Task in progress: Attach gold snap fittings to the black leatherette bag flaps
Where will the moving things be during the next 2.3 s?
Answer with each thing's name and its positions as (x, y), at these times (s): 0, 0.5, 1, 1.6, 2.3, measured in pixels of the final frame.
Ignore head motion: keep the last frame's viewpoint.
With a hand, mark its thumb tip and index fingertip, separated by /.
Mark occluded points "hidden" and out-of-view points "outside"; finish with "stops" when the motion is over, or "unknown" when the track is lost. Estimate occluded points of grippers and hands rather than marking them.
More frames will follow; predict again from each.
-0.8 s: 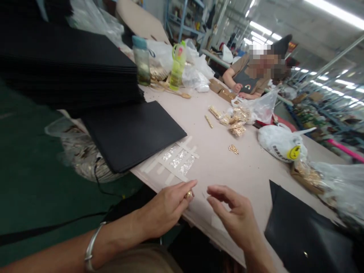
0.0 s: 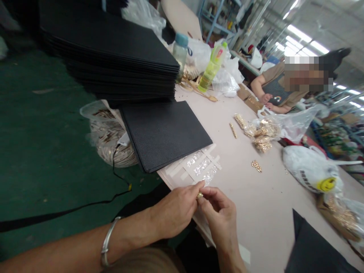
left hand: (196, 201)/(207, 187) (195, 196)/(204, 197) (195, 194)/(195, 206) (190, 190)/(192, 202) (131, 156)/(131, 161)
right hand: (200, 198)/(197, 194) (197, 191)/(196, 191) (195, 194)/(196, 193) (196, 195)/(187, 188) (167, 138)/(163, 141)

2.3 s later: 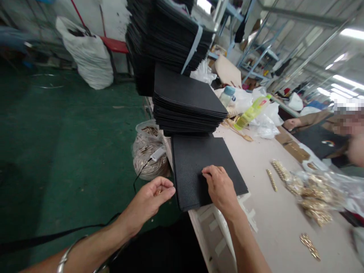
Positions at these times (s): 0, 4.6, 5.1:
black leatherette bag flap: (205, 168) hidden (252, 240)

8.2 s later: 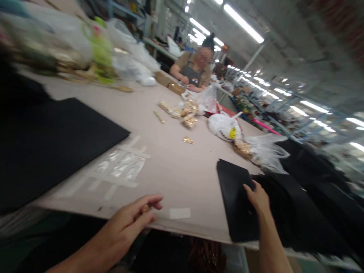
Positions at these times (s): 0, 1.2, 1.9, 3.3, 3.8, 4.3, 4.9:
black leatherette bag flap: (242, 201) hidden hidden (233, 185) stops
black leatherette bag flap: (54, 144) (54, 144) (59, 197) (147, 186) hidden hidden (139, 187)
handful of gold snap fittings: (147, 208) outside hidden hidden hidden hidden hidden
gold snap fitting: (250, 212) hidden hidden (243, 208) hidden hidden hidden
gold snap fitting: hidden hidden outside hidden hidden hidden (137, 192)
left hand: (152, 212)/(161, 202) outside outside unknown
right hand: (244, 184)/(250, 182) (31, 144)/(28, 147) (9, 196)/(24, 196) (185, 160)/(181, 159) (192, 143)/(190, 143) (190, 143)/(191, 144) (150, 189)/(148, 193)

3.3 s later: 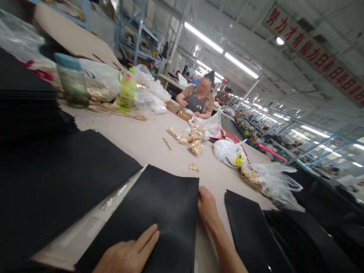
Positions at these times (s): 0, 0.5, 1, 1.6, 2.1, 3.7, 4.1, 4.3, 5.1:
black leatherette bag flap: (152, 224) hidden hidden (148, 229) (145, 230) (264, 254) (222, 272) stops
handful of gold snap fittings: hidden hidden hidden hidden hidden (140, 269) (131, 269) (114, 269) hidden
gold snap fitting: hidden hidden hidden (159, 234) (159, 237) (255, 230) stops
right hand: (195, 193)/(191, 191) (201, 171)/(199, 171) (200, 171)/(200, 172) (158, 231)/(155, 236) (158, 231)/(158, 234) (273, 263)/(282, 250) outside/(145, 258) (123, 268)/(118, 262) (74, 269)/(74, 261)

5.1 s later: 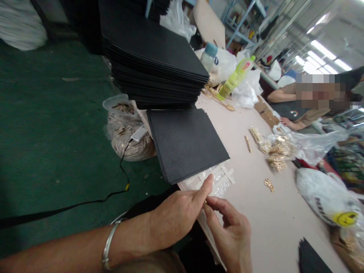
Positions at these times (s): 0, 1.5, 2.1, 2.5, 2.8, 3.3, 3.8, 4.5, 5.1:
black leatherette bag flap: (188, 143) (186, 152) (178, 174) (181, 173) (188, 176) (236, 207) (247, 221) (237, 210) (238, 213)
handful of gold snap fittings: hidden (151, 161) (146, 174) hidden hidden hidden hidden hidden hidden
gold snap fitting: (205, 202) hidden (179, 165) (180, 165) (190, 171) hidden hidden hidden (254, 209)
left hand: (200, 207)/(213, 178) (159, 160)/(154, 152) (165, 171)/(164, 171) (175, 166)/(171, 170) (185, 173)/(178, 185) (226, 203)/(214, 213) (218, 231)/(241, 224) (210, 236)/(235, 225) (225, 246)/(235, 231)
right hand: (207, 206)/(204, 200) (195, 148)/(191, 148) (178, 165)/(180, 167) (181, 165)/(183, 165) (192, 170)/(194, 170) (240, 198)/(240, 199) unknown

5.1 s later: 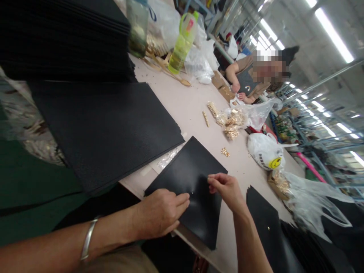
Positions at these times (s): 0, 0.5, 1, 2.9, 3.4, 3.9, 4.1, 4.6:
black leatherette bag flap: (189, 188) (191, 189) (190, 191) hidden (288, 266) (289, 270) stops
handful of gold snap fittings: hidden hidden hidden hidden hidden (170, 225) (163, 227) (105, 199)
gold snap fitting: (208, 179) (190, 196) (191, 197) hidden (284, 240) (285, 260) (285, 260) hidden
right hand: (209, 177)/(207, 178) (193, 193)/(191, 196) (193, 193)/(195, 194) unknown

